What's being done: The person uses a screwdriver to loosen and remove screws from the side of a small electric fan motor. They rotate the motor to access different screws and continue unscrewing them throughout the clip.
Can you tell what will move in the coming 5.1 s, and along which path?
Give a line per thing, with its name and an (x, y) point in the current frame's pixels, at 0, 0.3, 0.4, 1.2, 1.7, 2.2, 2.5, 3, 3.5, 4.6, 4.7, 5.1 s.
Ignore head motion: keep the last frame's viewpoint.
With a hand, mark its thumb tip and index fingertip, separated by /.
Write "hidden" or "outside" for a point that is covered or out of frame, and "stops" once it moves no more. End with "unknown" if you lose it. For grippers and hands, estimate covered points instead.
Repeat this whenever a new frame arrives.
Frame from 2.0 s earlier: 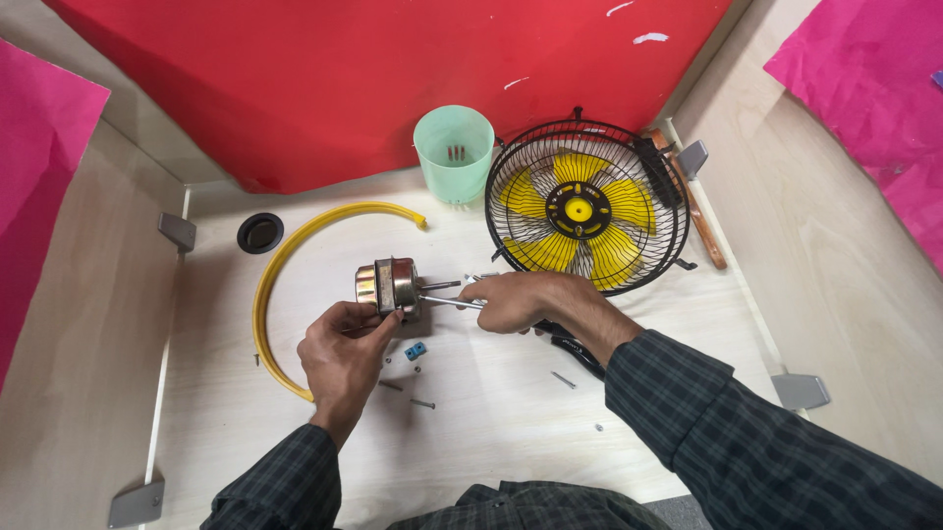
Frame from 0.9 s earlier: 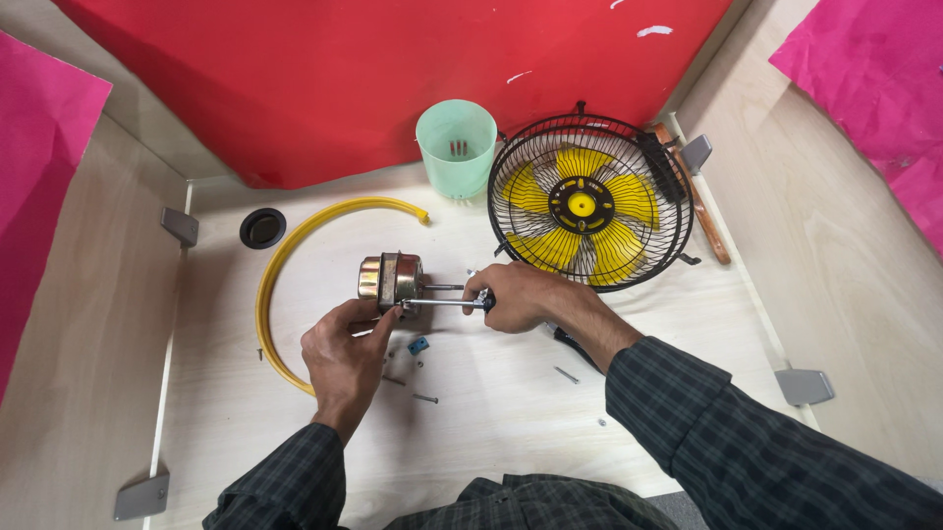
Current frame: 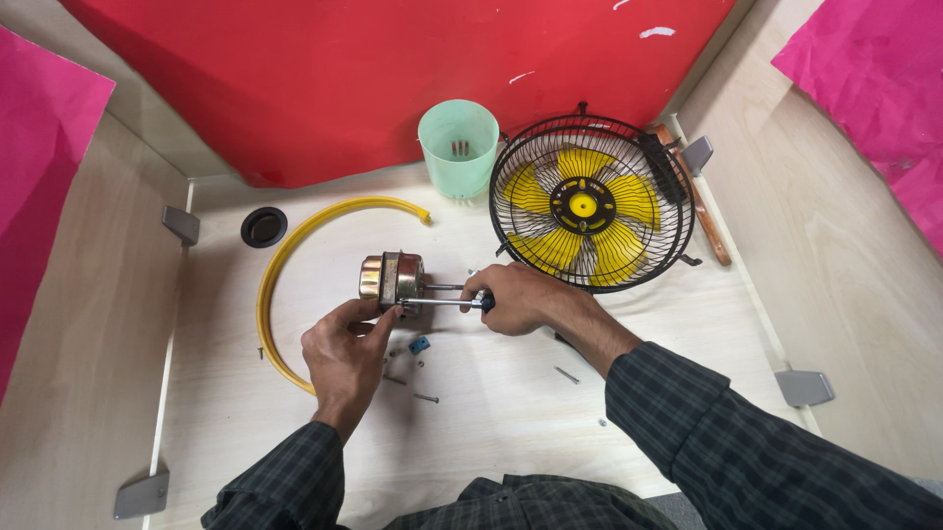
left hand: (392, 317)/(378, 308) (392, 317)/(378, 307) (392, 317)/(378, 308) (396, 316)/(364, 281) (394, 320)/(372, 284) (387, 321)/(369, 282) (393, 319)/(373, 281) (391, 323)/(356, 272) stops
right hand: (501, 321)/(468, 308) (510, 321)/(471, 315) (512, 320)/(472, 314) (500, 320)/(482, 301) (497, 329)/(485, 294) (491, 331)/(477, 291) (495, 314)/(498, 292) (492, 316)/(490, 293) (489, 311)/(484, 289) (501, 309)/(504, 286) stops

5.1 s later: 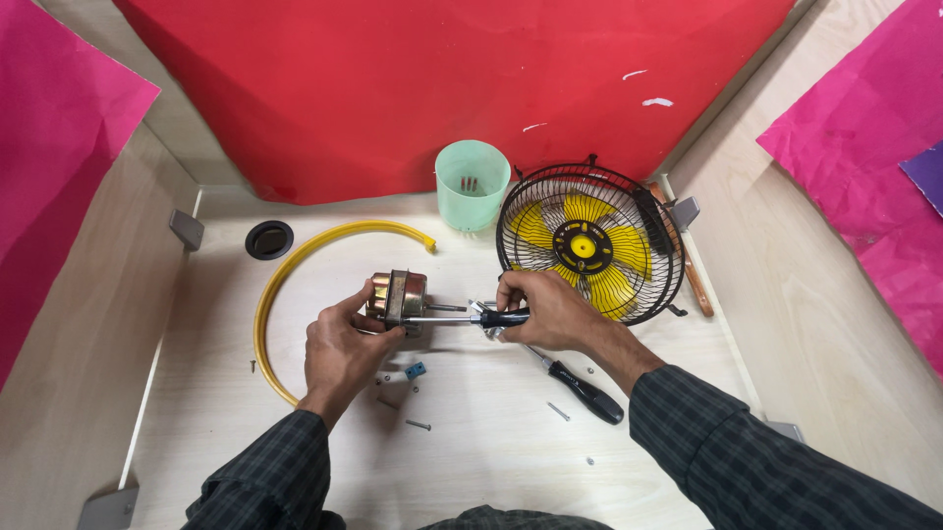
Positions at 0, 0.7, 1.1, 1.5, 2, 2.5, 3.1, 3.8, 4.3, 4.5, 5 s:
left hand: (395, 336)/(364, 286) (394, 336)/(365, 284) (395, 335)/(366, 283) (396, 336)/(366, 283) (395, 336)/(367, 284) (397, 336)/(367, 283) (398, 331)/(363, 285) (376, 314)/(377, 315) stops
right hand: (501, 341)/(506, 313) (500, 338)/(504, 315) (501, 336)/(503, 317) (509, 332)/(516, 316) (511, 335)/(518, 317) (511, 339)/(519, 320) (507, 349)/(515, 330) (512, 342)/(513, 324) stops

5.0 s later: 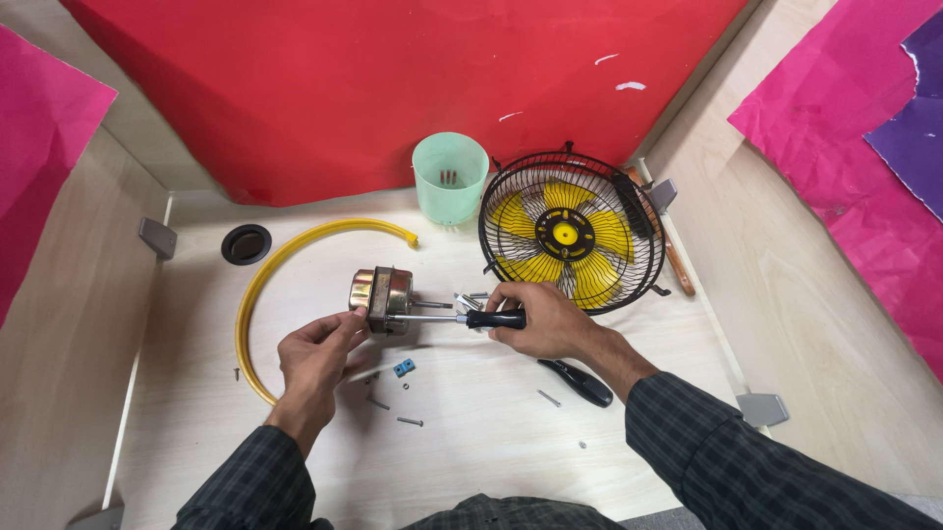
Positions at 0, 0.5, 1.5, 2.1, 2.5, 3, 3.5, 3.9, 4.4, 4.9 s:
black-handled screwdriver: (463, 318) (464, 319) (466, 317) (466, 318) (466, 319) (469, 323) (460, 285) (420, 266) (422, 257) (417, 266)
right hand: (493, 340)/(493, 318) (494, 339)/(494, 320) (495, 339)/(495, 319) (496, 340)/(496, 321) (496, 340)/(496, 320) (499, 342)/(495, 323) (454, 324)/(481, 338) (408, 316)/(427, 321) (408, 306)/(430, 306) (408, 318)/(428, 316)

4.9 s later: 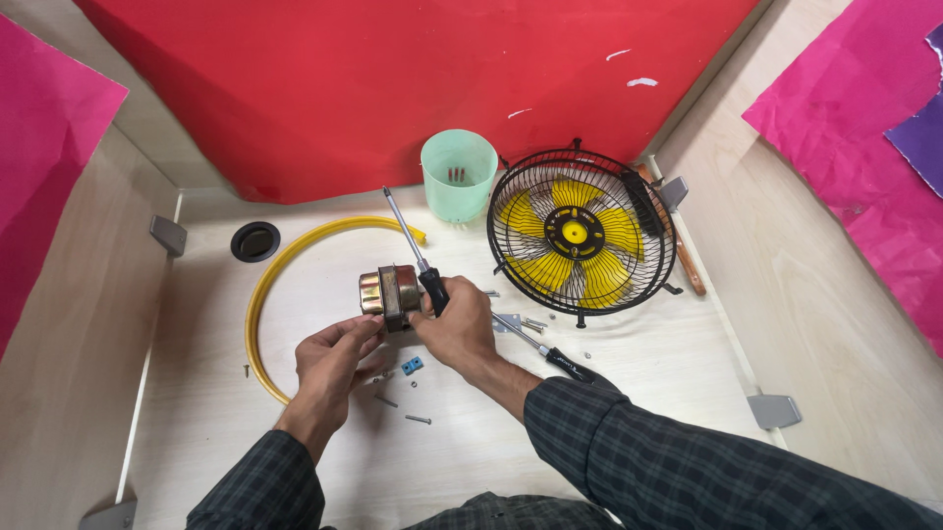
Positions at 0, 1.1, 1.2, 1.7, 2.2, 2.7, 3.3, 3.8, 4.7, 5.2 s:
black-handled screwdriver: (423, 265) (437, 264) (429, 263) (418, 258) (415, 259) (414, 257) (448, 301) (470, 327) (466, 319) (464, 313)
right hand: (414, 317)/(433, 316) (407, 320)/(420, 320) (400, 317)/(423, 317) (395, 320)/(420, 312) (394, 323)/(416, 312) (394, 319)/(419, 313) (457, 324)/(468, 322) (484, 345)/(490, 338) (499, 333)/(489, 311) (493, 325)/(481, 310)

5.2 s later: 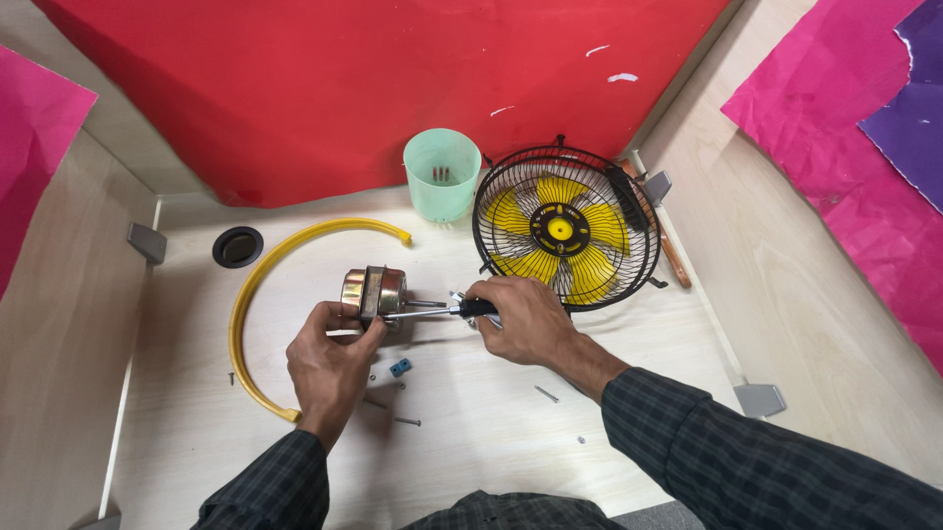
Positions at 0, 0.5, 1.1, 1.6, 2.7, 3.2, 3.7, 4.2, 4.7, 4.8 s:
black-handled screwdriver: (455, 309) (450, 321) (447, 324) (447, 328) (451, 325) (453, 327) (453, 325) (454, 324) (453, 319) (453, 316)
right hand: (485, 321)/(473, 306) (474, 337)/(475, 313) (470, 344)/(473, 319) (468, 349)/(471, 321) (468, 344)/(472, 322) (468, 348)/(472, 325) (465, 345)/(471, 325) (470, 345)/(473, 319) (472, 341)/(477, 315) (466, 336)/(470, 317)

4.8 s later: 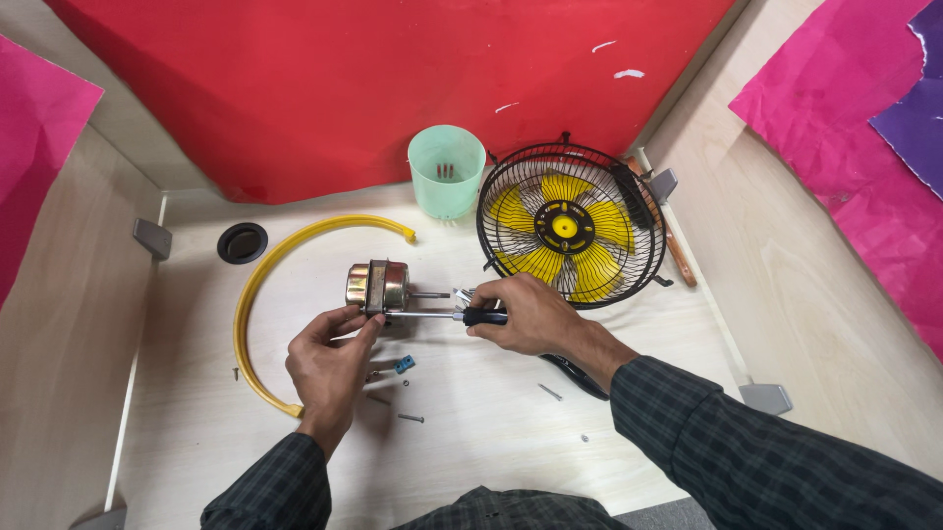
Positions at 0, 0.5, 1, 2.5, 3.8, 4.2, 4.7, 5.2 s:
black-handled screwdriver: (458, 315) (464, 315) (460, 315) (454, 317) (455, 325) (465, 291) (412, 273) (420, 271)
left hand: (379, 323)/(359, 311) (381, 322)/(361, 312) (381, 325)/(360, 314) (379, 325)/(360, 309) (378, 327)/(360, 311) (385, 321)/(358, 304) (386, 323)/(377, 320) (376, 320)/(368, 320)
right hand: (471, 336)/(475, 316) (474, 336)/(476, 315) (471, 335)/(474, 313) (474, 336)/(478, 313) (468, 345)/(482, 336) (443, 316)/(462, 335) (387, 310)/(399, 314) (397, 311)/(412, 313)

